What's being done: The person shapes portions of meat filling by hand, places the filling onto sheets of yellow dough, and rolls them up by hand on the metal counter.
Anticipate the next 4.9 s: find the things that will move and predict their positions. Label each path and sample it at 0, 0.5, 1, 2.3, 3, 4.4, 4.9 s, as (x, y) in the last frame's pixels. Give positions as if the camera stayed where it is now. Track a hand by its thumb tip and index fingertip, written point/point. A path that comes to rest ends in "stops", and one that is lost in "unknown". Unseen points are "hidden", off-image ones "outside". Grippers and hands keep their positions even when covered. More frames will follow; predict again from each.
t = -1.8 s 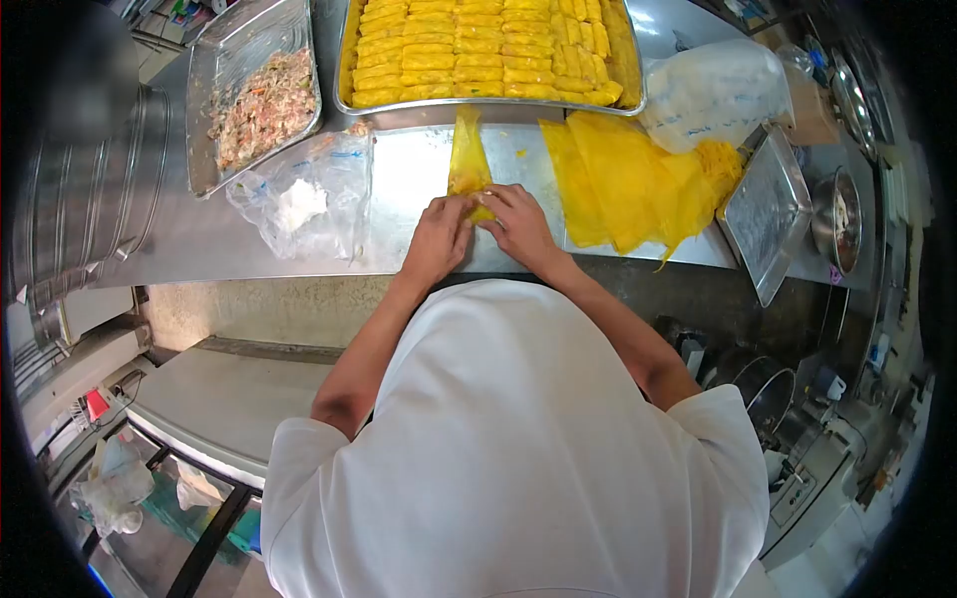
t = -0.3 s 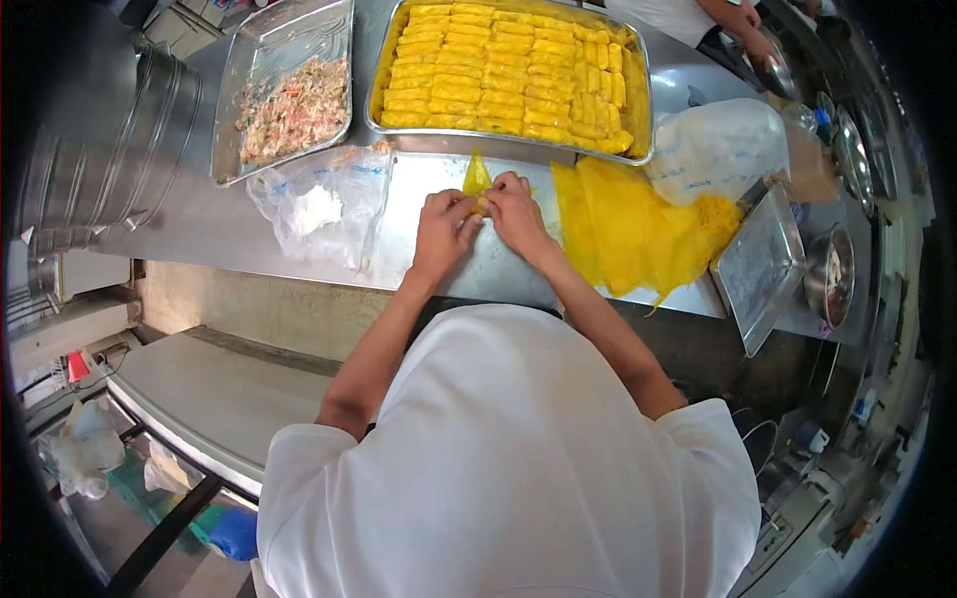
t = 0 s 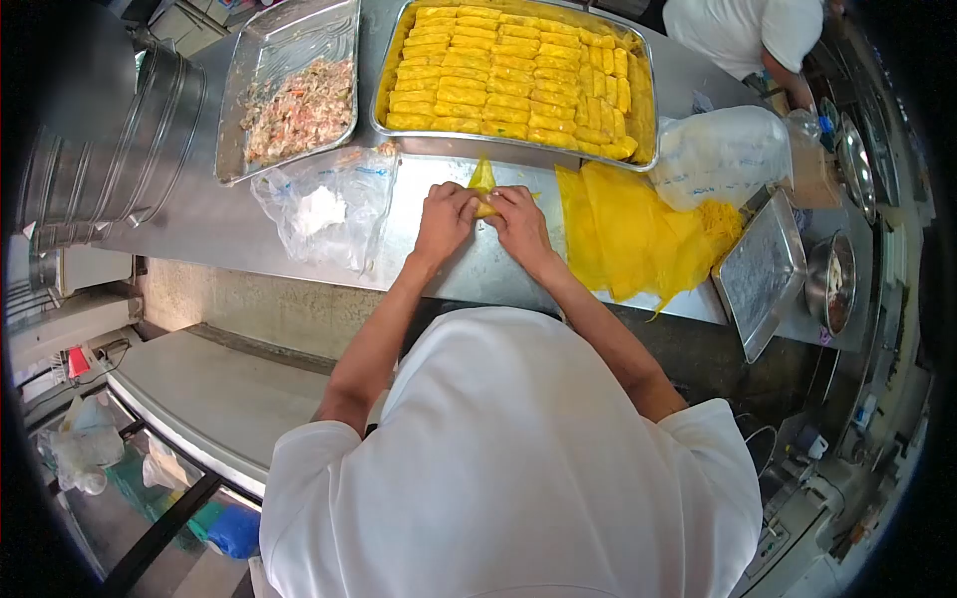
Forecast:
yellow dough roll: (483, 197) (483, 183) (477, 187) (498, 209) (496, 199) (600, 52) (601, 48)
left hand: (475, 204)/(477, 192) (481, 192)/(481, 176) (479, 202)/(475, 173) (491, 203)/(490, 176) (489, 206)/(491, 186) (495, 216)/(485, 184) (496, 215)/(489, 188)
right hand: (489, 210)/(485, 198) (489, 199)/(489, 182) (487, 195)/(484, 171) (506, 223)/(501, 208) (509, 207)/(507, 190) (598, 48)/(617, 44) (609, 63)/(620, 51)

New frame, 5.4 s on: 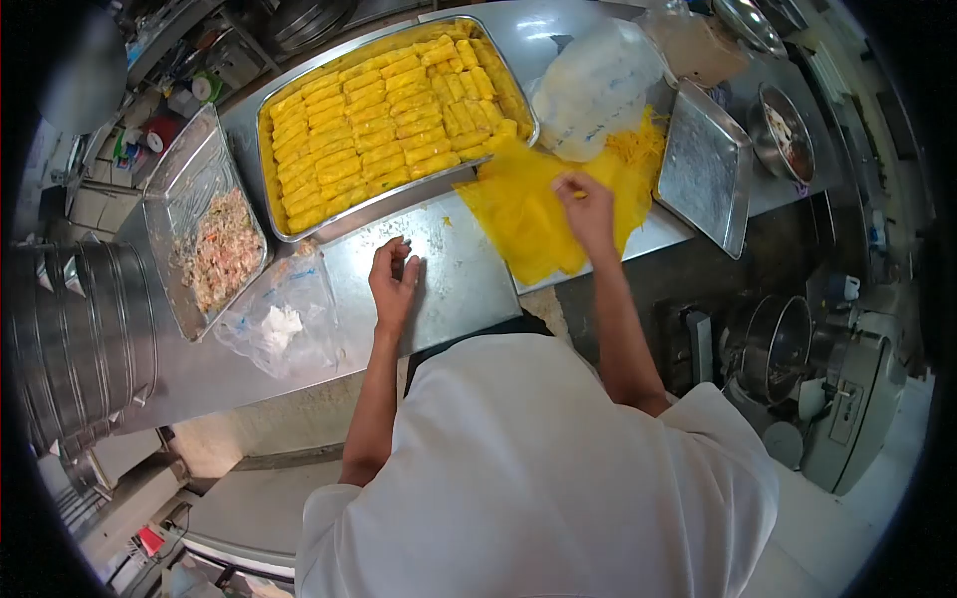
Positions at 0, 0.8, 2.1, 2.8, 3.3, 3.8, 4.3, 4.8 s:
yellow dough sheet for a roll: (535, 187) (414, 230) (413, 268) (389, 283) (401, 274) stops
portion of meat filling: hidden hidden hidden hidden hidden (246, 250) (389, 259) (418, 277)
left hand: (416, 259)/(404, 239) (429, 220)/(417, 218) (382, 329)/(387, 307) (389, 312)/(385, 297) (385, 314)/(382, 301) (384, 313)/(383, 301) (386, 310)/(387, 299) (413, 283)/(406, 270)
right hand: (554, 181)/(559, 182) (465, 231)/(469, 191) (456, 278)/(444, 271) (373, 277)/(361, 262) (254, 242)/(257, 237) (254, 262)/(239, 256) (390, 257)/(389, 256) (417, 280)/(417, 272)

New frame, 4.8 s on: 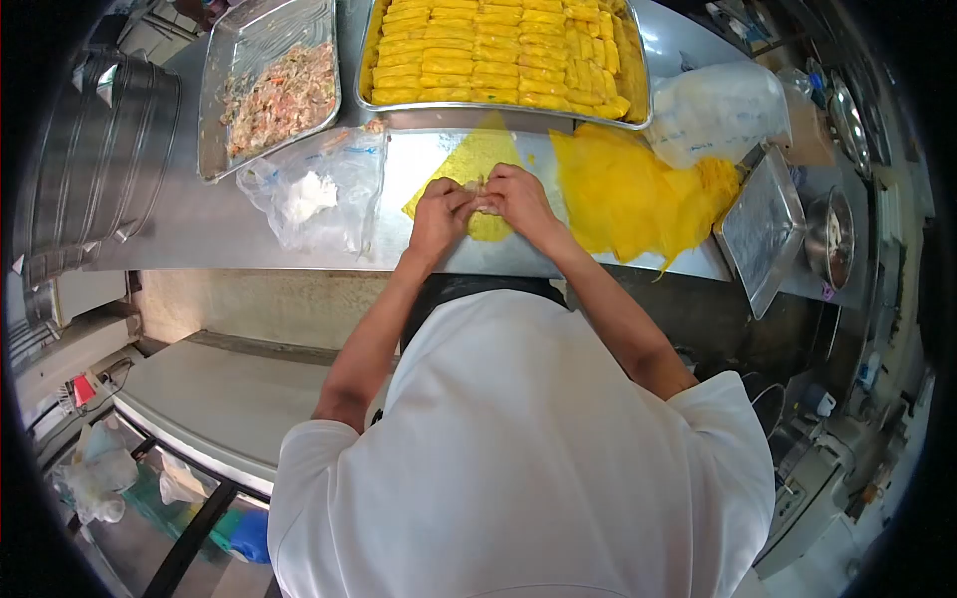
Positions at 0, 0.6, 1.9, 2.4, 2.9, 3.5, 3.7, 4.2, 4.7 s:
yellow dough sheet for a roll: (481, 167) (481, 167) (481, 167) (481, 167) (481, 167) (481, 167) (478, 184) (488, 183) (485, 193)
small pinch of meat filling: hidden hidden (308, 124) (428, 150) (480, 188) hidden hidden hidden hidden
left hand: (476, 203)/(474, 187) (467, 209)/(471, 181) (432, 198)/(441, 182) (436, 195)/(443, 182) (469, 201)/(471, 184) (443, 208)/(441, 177) (420, 209)/(411, 191) (471, 201)/(470, 194) (478, 231)/(482, 214)
right hand: (483, 200)/(486, 193) (493, 200)/(490, 181) (314, 122)/(313, 123) (431, 150)/(423, 142) (484, 195)/(482, 188) (513, 199)/(514, 181) (534, 209)/(546, 202) (493, 213)/(494, 203) (524, 196)/(530, 165)

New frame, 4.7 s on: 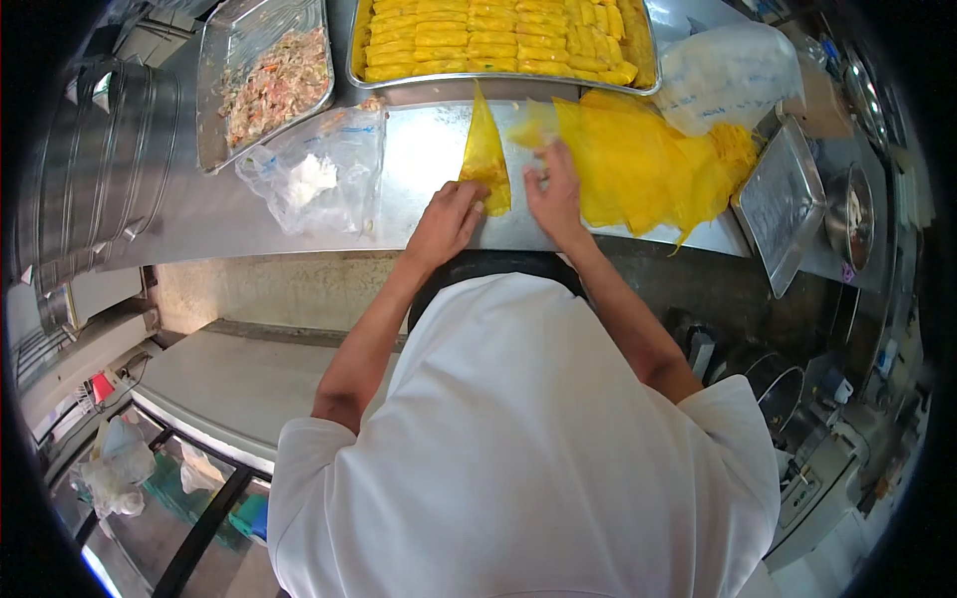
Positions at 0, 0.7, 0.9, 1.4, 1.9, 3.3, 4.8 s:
yellow dough sheet for a roll: (484, 164) (490, 160) (491, 159) (490, 158) (487, 158) (481, 137) (481, 121)
yellow dough scrap: (529, 132) (636, 140) (635, 108) (617, 105) (607, 102) hidden hidden
left hand: (479, 205)/(483, 186) (480, 206)/(486, 187) (480, 206)/(485, 188) (480, 205)/(485, 187) (478, 204)/(482, 187) (473, 159)/(473, 148) (481, 137)/(479, 113)
right hand: (527, 167)/(532, 135) (626, 138)/(634, 123) (635, 112)/(639, 97) (634, 110)/(631, 104) (633, 114)/(626, 100) (491, 145)/(495, 140) (489, 136)/(489, 114)

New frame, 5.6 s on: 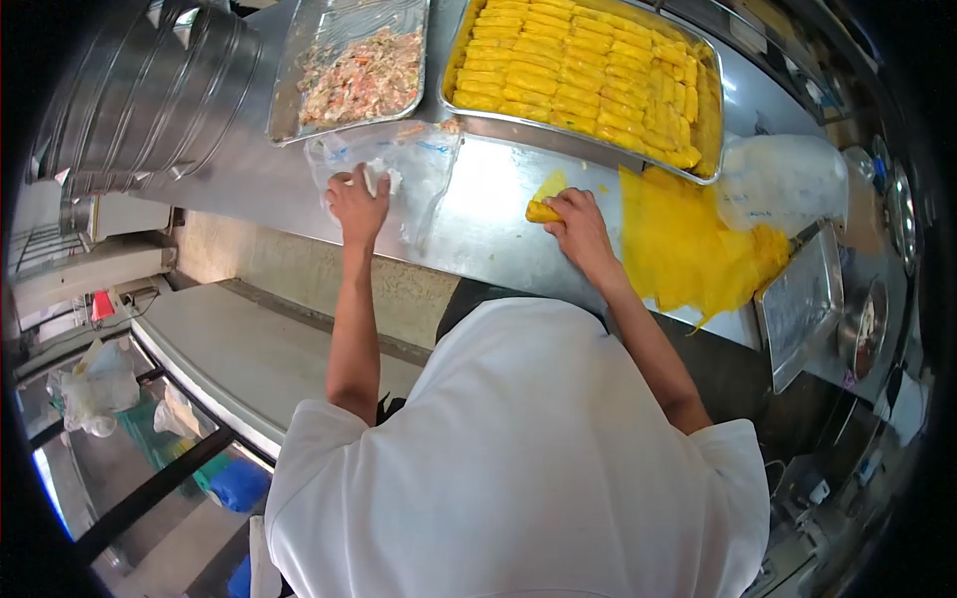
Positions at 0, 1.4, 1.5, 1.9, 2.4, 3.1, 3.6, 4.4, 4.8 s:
yellow dough sheet for a roll: (544, 208) (552, 177) (560, 174) (566, 174) (686, 77) (668, 65) (677, 69) (677, 69) hidden
thin yellow dough sheet: hidden hidden hidden hidden hidden (656, 240) (656, 240) (687, 229) (704, 229)
left hand: (386, 177)/(362, 161) (557, 188)/(563, 170) (555, 180)/(560, 158) (562, 182)/(561, 162) (559, 203)/(560, 176) (561, 202)/(562, 179) (561, 202)/(561, 182) (658, 225)/(664, 184) (680, 215)/(683, 159)
right hand: (552, 223)/(546, 198) (571, 187)/(571, 170) (565, 186)/(569, 167) (562, 182)/(572, 167) (678, 72)/(693, 67) (655, 59)/(685, 55) (652, 206)/(662, 199) (739, 225)/(736, 222) (751, 233)/(737, 208)

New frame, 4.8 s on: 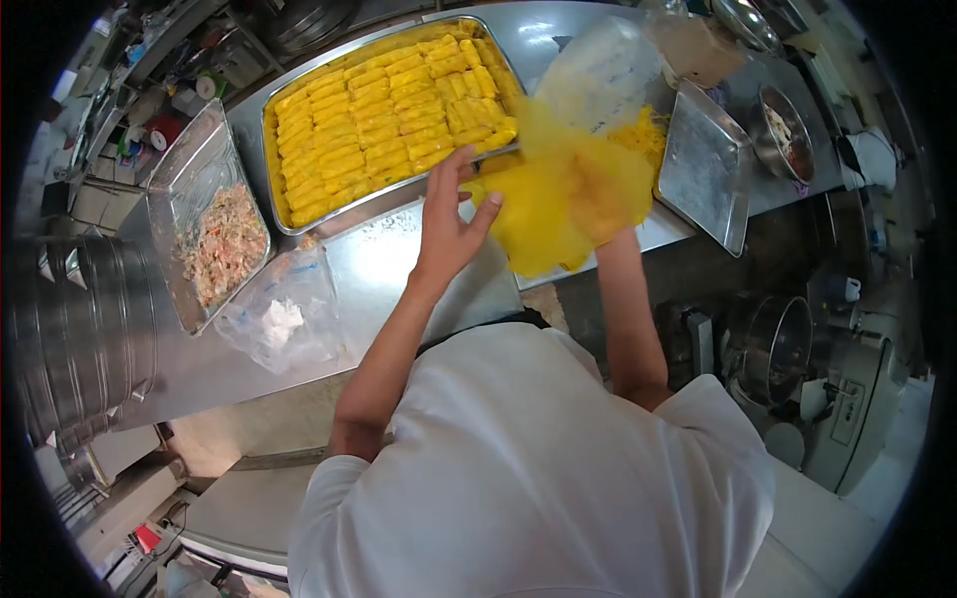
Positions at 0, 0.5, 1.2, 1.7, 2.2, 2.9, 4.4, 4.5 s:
thin yellow dough sheet: (556, 179) (490, 268) (483, 271) (463, 265) (442, 227) (437, 222) (377, 250) (383, 250)
left hand: (502, 196)/(472, 147) (507, 220)/(521, 181) (486, 252)/(506, 228) (479, 216)/(476, 212) (447, 177)/(445, 179) (458, 191)/(446, 174) (375, 219)/(361, 194) (388, 230)/(376, 194)
right hand: (593, 153)/(565, 142) (488, 191)/(466, 176) (485, 214)/(468, 212) (501, 187)/(492, 186) (552, 155)/(552, 157) (477, 174)/(477, 173) (646, 128)/(642, 124) (590, 177)/(579, 162)

